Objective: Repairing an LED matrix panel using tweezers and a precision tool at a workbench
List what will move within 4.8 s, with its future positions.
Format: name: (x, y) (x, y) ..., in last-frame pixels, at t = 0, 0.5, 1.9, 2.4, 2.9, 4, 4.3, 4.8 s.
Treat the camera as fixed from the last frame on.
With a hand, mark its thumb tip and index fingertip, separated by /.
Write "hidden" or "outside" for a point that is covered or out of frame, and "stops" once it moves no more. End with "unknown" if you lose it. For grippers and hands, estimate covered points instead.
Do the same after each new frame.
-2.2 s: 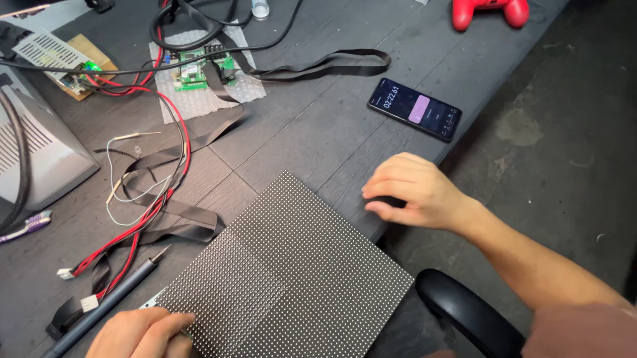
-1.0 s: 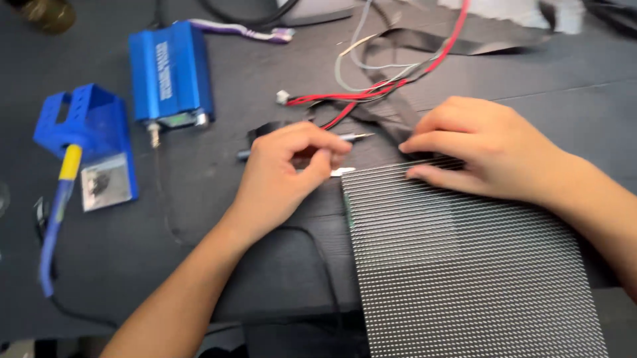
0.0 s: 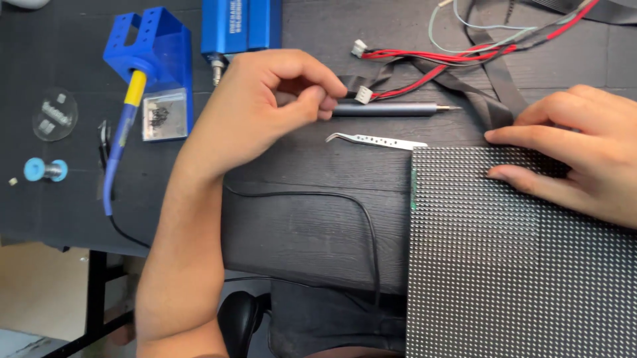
left hand: (315, 92)/(341, 97) (261, 79)/(263, 62) (412, 181)/(397, 193) (394, 180)/(397, 173) (165, 75)/(160, 94) (265, 95)/(280, 98) (260, 95)/(278, 101) (267, 92)/(278, 97)
right hand: (492, 175)/(488, 134) (504, 180)/(490, 137) (487, 176)/(482, 138) (500, 173)/(490, 135) (503, 167)/(488, 131) (496, 181)/(488, 143) stops

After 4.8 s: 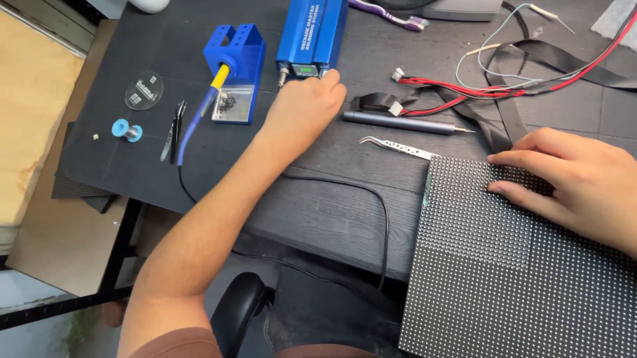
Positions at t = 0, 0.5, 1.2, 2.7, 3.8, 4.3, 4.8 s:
silver curved tweezers with holes: (398, 147) (398, 147) (398, 147) (399, 118) (389, 151) stops
left hand: (318, 100)/(326, 104) (336, 102)/(332, 96) (234, 111)/(239, 101) (400, 123)/(405, 116) (411, 151)/(402, 141) stops
right hand: (496, 189)/(490, 159) (497, 194)/(492, 162) (501, 193)/(495, 161) (461, 217)/(450, 167) stops

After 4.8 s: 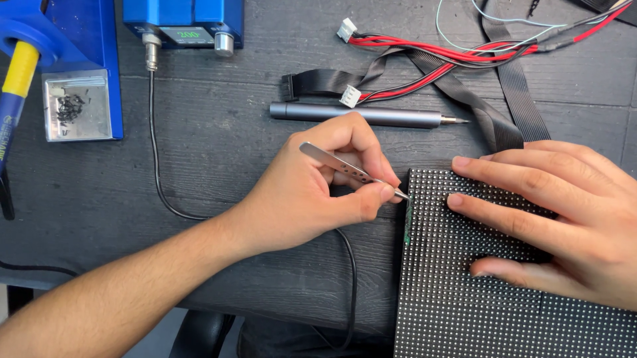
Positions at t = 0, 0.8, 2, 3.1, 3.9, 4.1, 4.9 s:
silver curved tweezers with holes: (352, 171) (354, 180) (354, 188) (354, 190) (354, 184) (353, 183) (356, 193)
left hand: (388, 192)/(375, 179) (394, 202)/(377, 189) (391, 207)/(377, 195) (389, 209)/(376, 198) (393, 205)/(378, 193) (392, 203)/(376, 192) (391, 214)/(377, 203)

